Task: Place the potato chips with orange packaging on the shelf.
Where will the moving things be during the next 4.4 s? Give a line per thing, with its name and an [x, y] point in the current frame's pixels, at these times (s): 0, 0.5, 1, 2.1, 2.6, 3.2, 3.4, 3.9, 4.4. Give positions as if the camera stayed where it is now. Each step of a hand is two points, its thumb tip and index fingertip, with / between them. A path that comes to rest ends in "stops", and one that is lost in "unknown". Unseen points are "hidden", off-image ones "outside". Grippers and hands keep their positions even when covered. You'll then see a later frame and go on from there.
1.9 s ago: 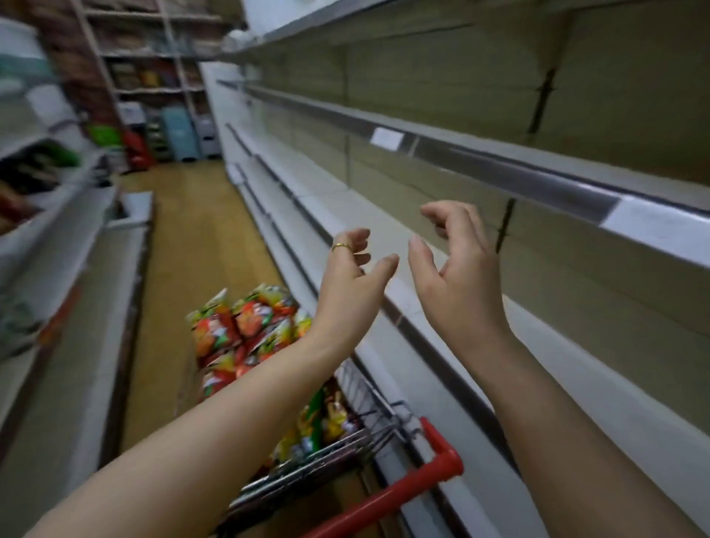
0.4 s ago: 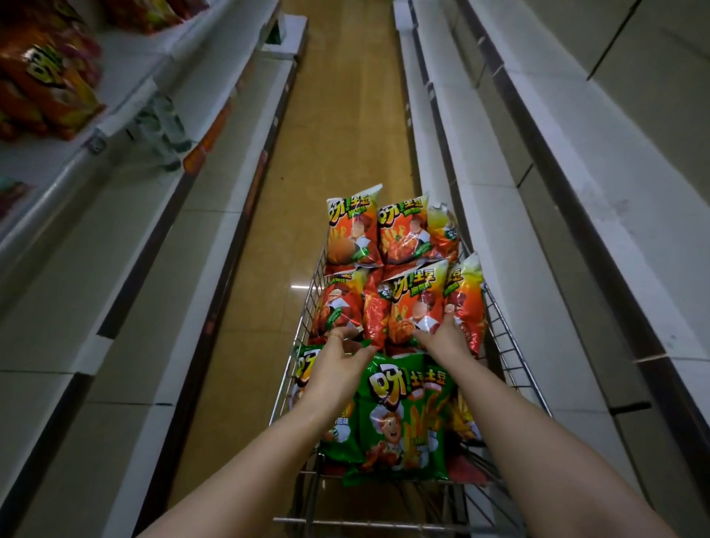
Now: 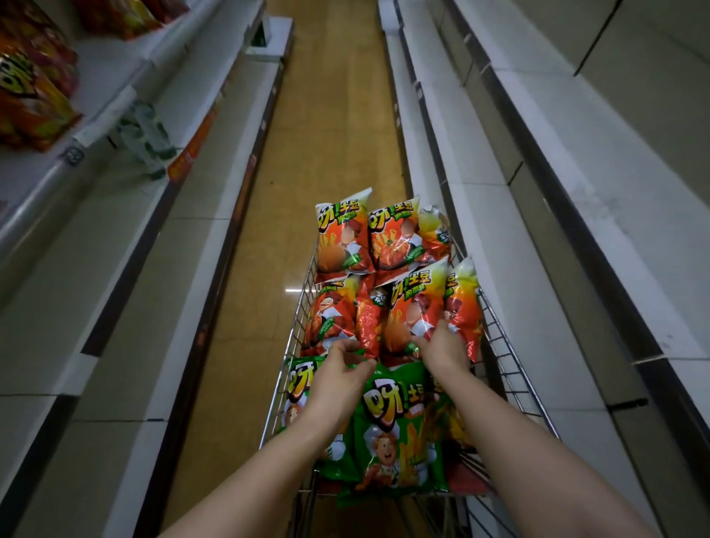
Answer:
orange potato chip bag: [415, 305] [535, 252] hidden hidden hidden hidden hidden hidden hidden
left hand: [372, 356]/[359, 340] [523, 318]/[451, 282] unknown
right hand: [413, 334]/[438, 327] [543, 321]/[567, 277] unknown

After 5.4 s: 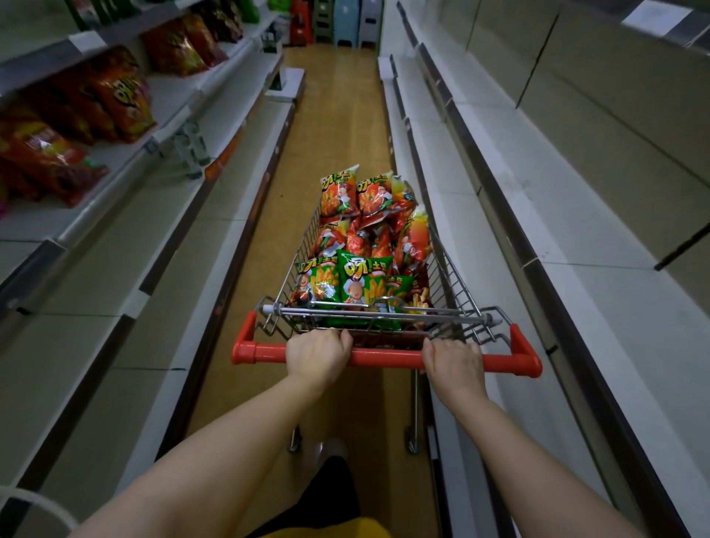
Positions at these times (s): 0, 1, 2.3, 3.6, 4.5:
orange potato chip bag: [413, 238] [413, 238] [413, 238] [393, 117] [390, 112]
shopping cart with red handle: [372, 277] [369, 182] [377, 142] [370, 157] [370, 157]
left hand: [347, 324]/[335, 351] [351, 209]/[346, 218] [362, 149]/[361, 153] [372, 142]/[371, 147] [372, 137]/[368, 141]
right hand: [428, 331]/[425, 351] [409, 209]/[409, 226] [404, 158]/[403, 167] [394, 152]/[396, 152] [399, 149]/[407, 145]

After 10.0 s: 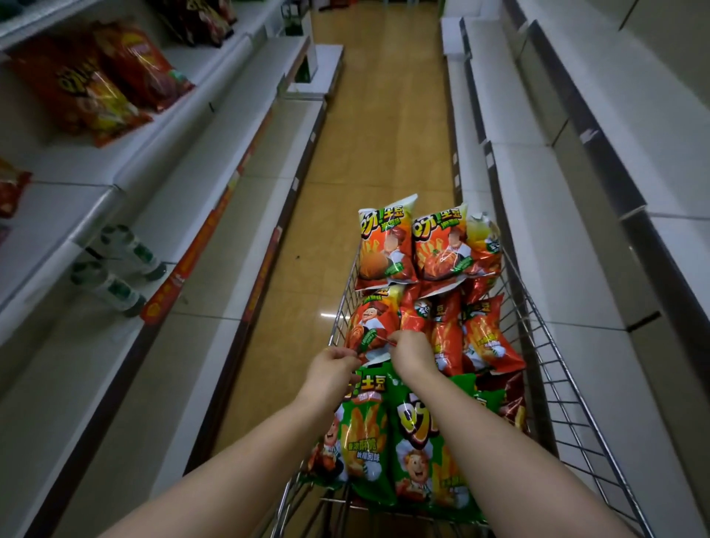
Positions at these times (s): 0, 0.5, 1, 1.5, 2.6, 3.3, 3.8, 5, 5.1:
orange potato chip bag: [374, 322] [403, 323] [484, 314] outside hidden hidden hidden hidden hidden
left hand: [354, 362]/[357, 357] [364, 359]/[365, 356] [434, 287]/[450, 321] unknown
right hand: [402, 342]/[390, 334] [426, 351]/[418, 347] [567, 395]/[559, 388] unknown

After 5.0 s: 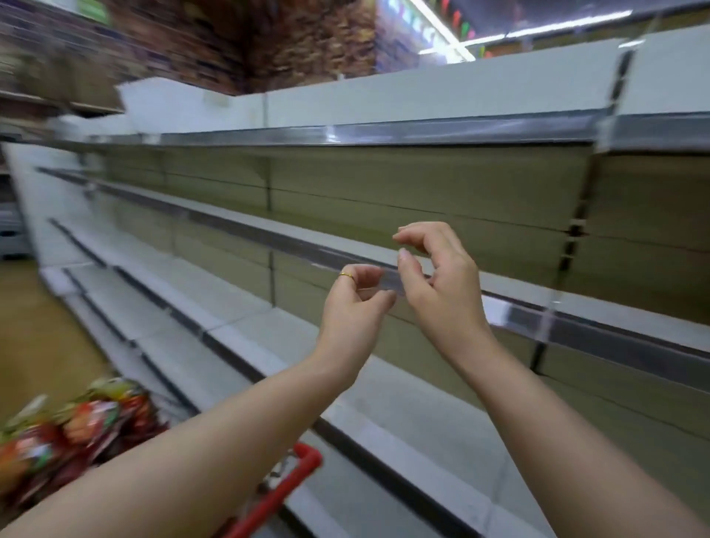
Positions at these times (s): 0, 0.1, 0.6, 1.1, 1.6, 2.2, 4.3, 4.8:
orange potato chip bag: [24, 449] [24, 449] [24, 449] [24, 449] [28, 446] [78, 404] [694, 246] outside
left hand: [392, 293]/[388, 275] [307, 289]/[302, 273] outside [5, 467]/[3, 458] [36, 489]/[36, 484] [35, 443]/[15, 468] [694, 262]/[677, 261] unknown
right hand: [407, 254]/[394, 242] [319, 253]/[309, 243] [48, 329]/[37, 323] [73, 423]/[81, 419] [47, 463]/[78, 446] [109, 424]/[117, 432] outside outside

